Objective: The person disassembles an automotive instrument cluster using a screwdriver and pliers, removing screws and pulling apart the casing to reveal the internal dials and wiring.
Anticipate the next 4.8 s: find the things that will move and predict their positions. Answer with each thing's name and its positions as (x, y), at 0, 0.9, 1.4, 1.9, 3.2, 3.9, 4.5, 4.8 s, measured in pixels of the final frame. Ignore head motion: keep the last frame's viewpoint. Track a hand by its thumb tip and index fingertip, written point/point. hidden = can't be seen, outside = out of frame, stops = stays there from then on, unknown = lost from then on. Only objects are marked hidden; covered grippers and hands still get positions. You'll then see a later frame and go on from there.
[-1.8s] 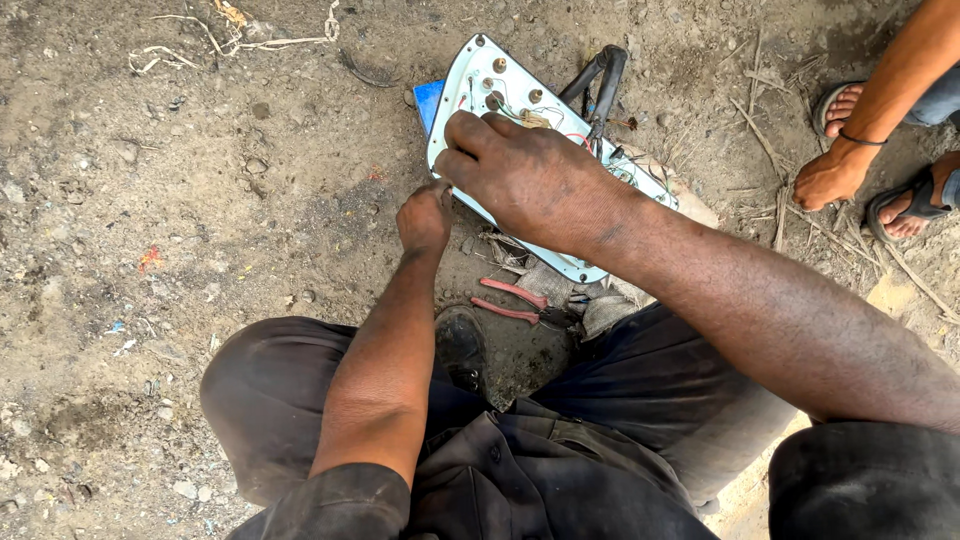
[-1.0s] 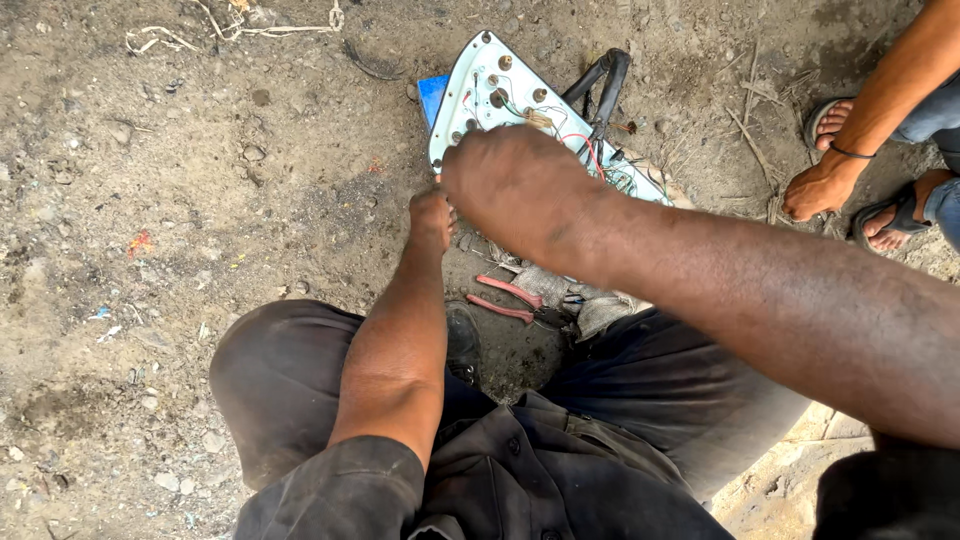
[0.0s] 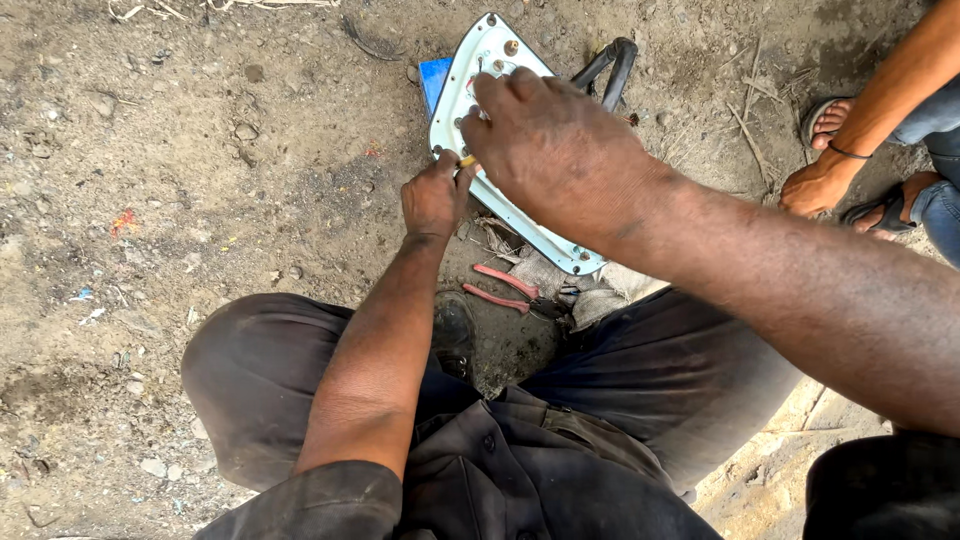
green-handled screwdriver: (468, 160) (479, 161) hidden hidden (451, 160) (454, 122) (704, 112) (853, 231)
light blue instrument cluster: (533, 153) (540, 153) (547, 147) (546, 145) (529, 148) (519, 139) (547, 164) (547, 164)
left hand: (468, 170)/(457, 166) (464, 168)/(448, 169) (459, 172)/(448, 167) (457, 169)/(447, 174) (446, 180)/(437, 168) (445, 176)/(432, 166) (391, 79)/(402, 104) (527, 7)/(539, 28)
right hand: (509, 156)/(498, 131) (497, 159)/(477, 120) (489, 157)/(466, 112) (474, 141)/(455, 98) (484, 140)/(448, 107) (463, 133)/(440, 85) (809, 74)/(800, 84) outside/(955, 254)

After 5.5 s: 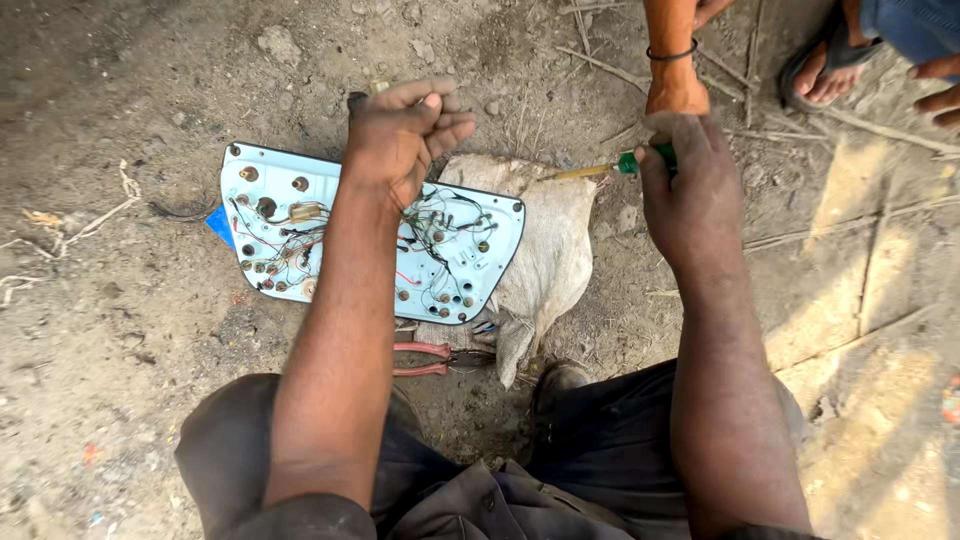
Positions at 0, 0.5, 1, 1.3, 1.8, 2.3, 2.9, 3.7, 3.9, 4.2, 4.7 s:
green-handled screwdriver: (618, 166) (660, 162) (656, 167) (652, 160) (596, 109) (250, 190) (233, 204) (331, 215) (343, 215) (346, 215) (383, 225)
light blue instrument cluster: (367, 235) (367, 235) (367, 235) (367, 235) (367, 235) (367, 235) (317, 250) stops
left hand: (437, 99)/(450, 84) (627, 48)/(611, 52) (566, 70)/(557, 107) (573, 68)/(577, 68) (579, 148)/(604, 27) (293, 199)/(178, 145) (274, 210)/(170, 154) (348, 225)/(295, 177) (354, 232)/(318, 178) (352, 229)/(313, 177) (380, 258)/(385, 217)
right hand: (638, 146)/(651, 116) (657, 182)/(669, 147) (665, 177)/(676, 150) (656, 161)/(675, 135) (628, 151)/(637, 99) (414, 259)/(412, 223) (396, 272)/(402, 234) (404, 262)/(407, 231) (401, 269)/(404, 231) stops

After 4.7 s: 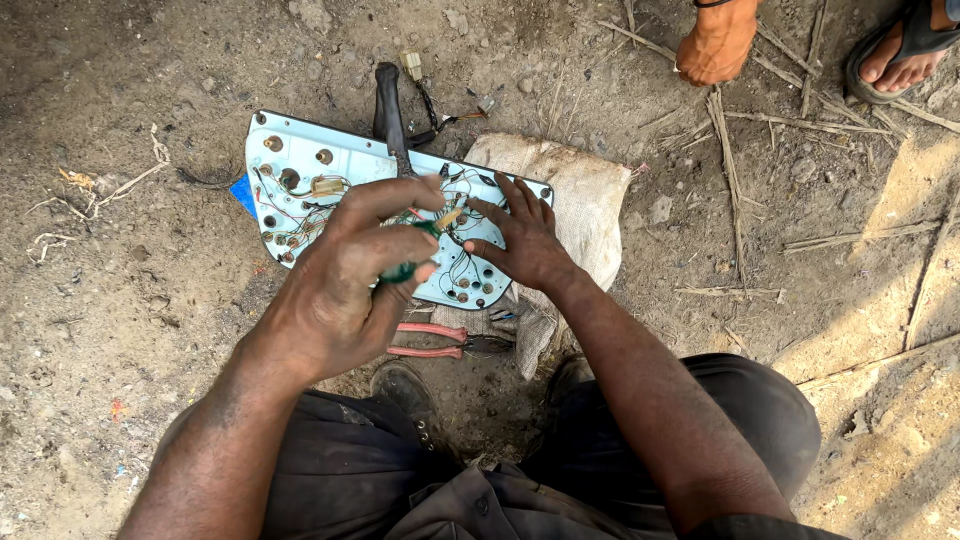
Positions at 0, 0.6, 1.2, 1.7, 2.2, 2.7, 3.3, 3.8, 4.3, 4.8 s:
green-handled screwdriver: (423, 237) (424, 243) (429, 216) (423, 257) (428, 241) (431, 233) (418, 244) (387, 246) (402, 218) (431, 273)
light blue instrument cluster: (394, 213) (419, 215) stops
left hand: (422, 262)/(419, 239) (422, 259)/(422, 230) (442, 240)/(428, 189) (422, 256)/(371, 206) (489, 277)/(473, 250) (485, 261)/(464, 229) (451, 264)/(403, 221) (455, 251)/(420, 184) (461, 219)/(443, 185) (489, 238)/(479, 205)
right hand: (464, 252)/(470, 201) (498, 235)/(480, 181) (470, 205)/(455, 200) (456, 200)/(415, 181) (457, 185)/(430, 195) (475, 187)/(446, 189) (473, 206)/(438, 205) (466, 205)/(421, 221) (473, 397)/(483, 383) (493, 428)/(484, 385)

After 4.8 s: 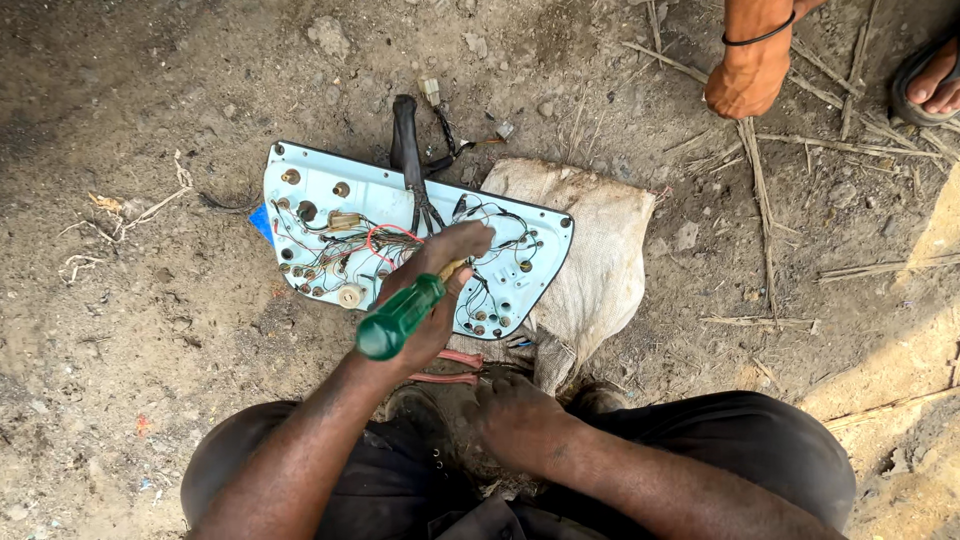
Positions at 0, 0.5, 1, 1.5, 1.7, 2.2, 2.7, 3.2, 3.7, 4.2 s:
green-handled screwdriver: (413, 305) (436, 320) (408, 287) (402, 274) (405, 267) (419, 272) (411, 261) (411, 263) (423, 250) (410, 257)
left hand: (476, 269)/(466, 236) (488, 282)/(473, 259) (480, 262)/(448, 238) (468, 255)/(459, 239) (467, 252)/(461, 236) (468, 253)/(476, 238) (478, 237)/(462, 225) (491, 238)/(457, 193) (484, 243)/(461, 202) (487, 245)/(470, 201)
right hand: (481, 455)/(475, 408) (483, 438)/(481, 395) (484, 435)/(481, 397) (486, 434)/(486, 395) (486, 439)/(484, 393) (488, 435)/(486, 397) (494, 436)/(489, 394) (496, 430)/(486, 394) stops

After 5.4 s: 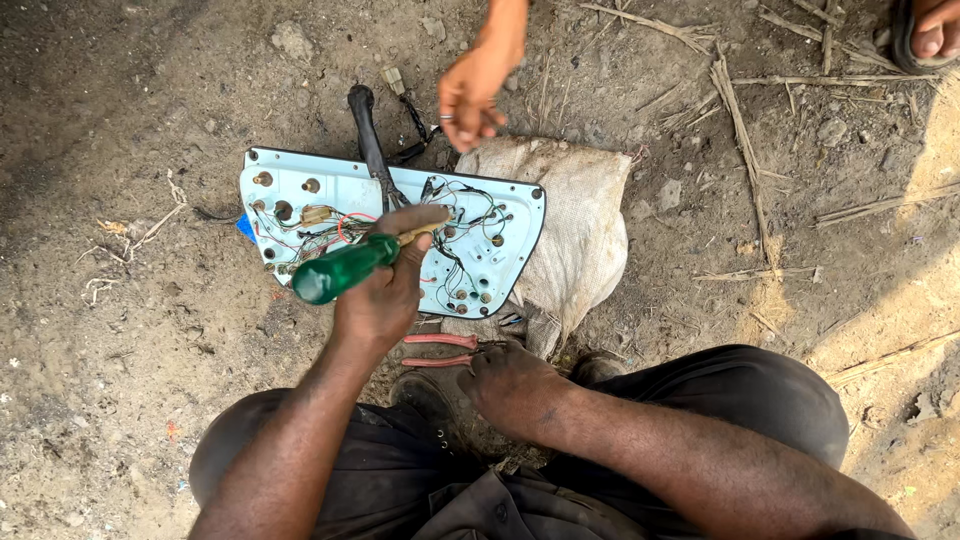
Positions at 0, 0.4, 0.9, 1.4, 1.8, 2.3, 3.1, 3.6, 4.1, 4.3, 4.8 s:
green-handled screwdriver: (370, 253) (356, 250) (381, 254) (370, 255) (365, 250) (381, 270) (338, 248) (345, 260) (346, 274) stops
left hand: (432, 235)/(414, 196) (430, 233)/(423, 209) (443, 237)/(426, 217) (433, 241)/(414, 208) (434, 239)/(413, 202) (444, 244)/(434, 229) (407, 227)/(400, 218) (408, 238)/(408, 227) (407, 247)/(410, 233) stops
right hand: (489, 413)/(479, 378) (493, 411)/(480, 377) (506, 352)/(501, 314) (516, 191)/(522, 128) (512, 263)/(521, 225) (507, 272)/(520, 236) (506, 275)/(516, 240) stops

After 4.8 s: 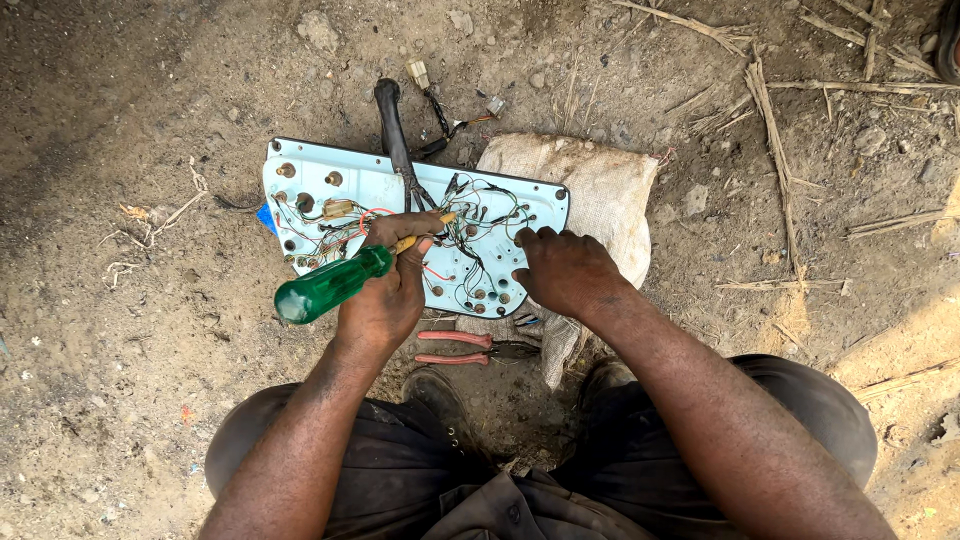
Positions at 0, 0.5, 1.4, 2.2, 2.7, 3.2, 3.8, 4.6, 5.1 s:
green-handled screwdriver: (363, 266) (390, 226) (368, 218) (365, 227) (400, 231) (395, 225) (378, 236) (395, 214) (371, 193)
left hand: (426, 241)/(429, 228) (448, 219)/(445, 208) (440, 209)/(428, 190) (438, 214)/(425, 185) (459, 225)/(440, 205) (460, 226)/(426, 202) (451, 224)/(439, 201) (455, 212)/(444, 199) (450, 197)/(421, 173)
right hand: (517, 275)/(529, 240) (517, 278)/(528, 241) (518, 275)/(529, 240) (522, 276)/(534, 241) (521, 277)/(532, 243) (522, 276)/(534, 242) (524, 277)/(534, 242) (529, 268)/(541, 229) (579, 198)/(609, 161)

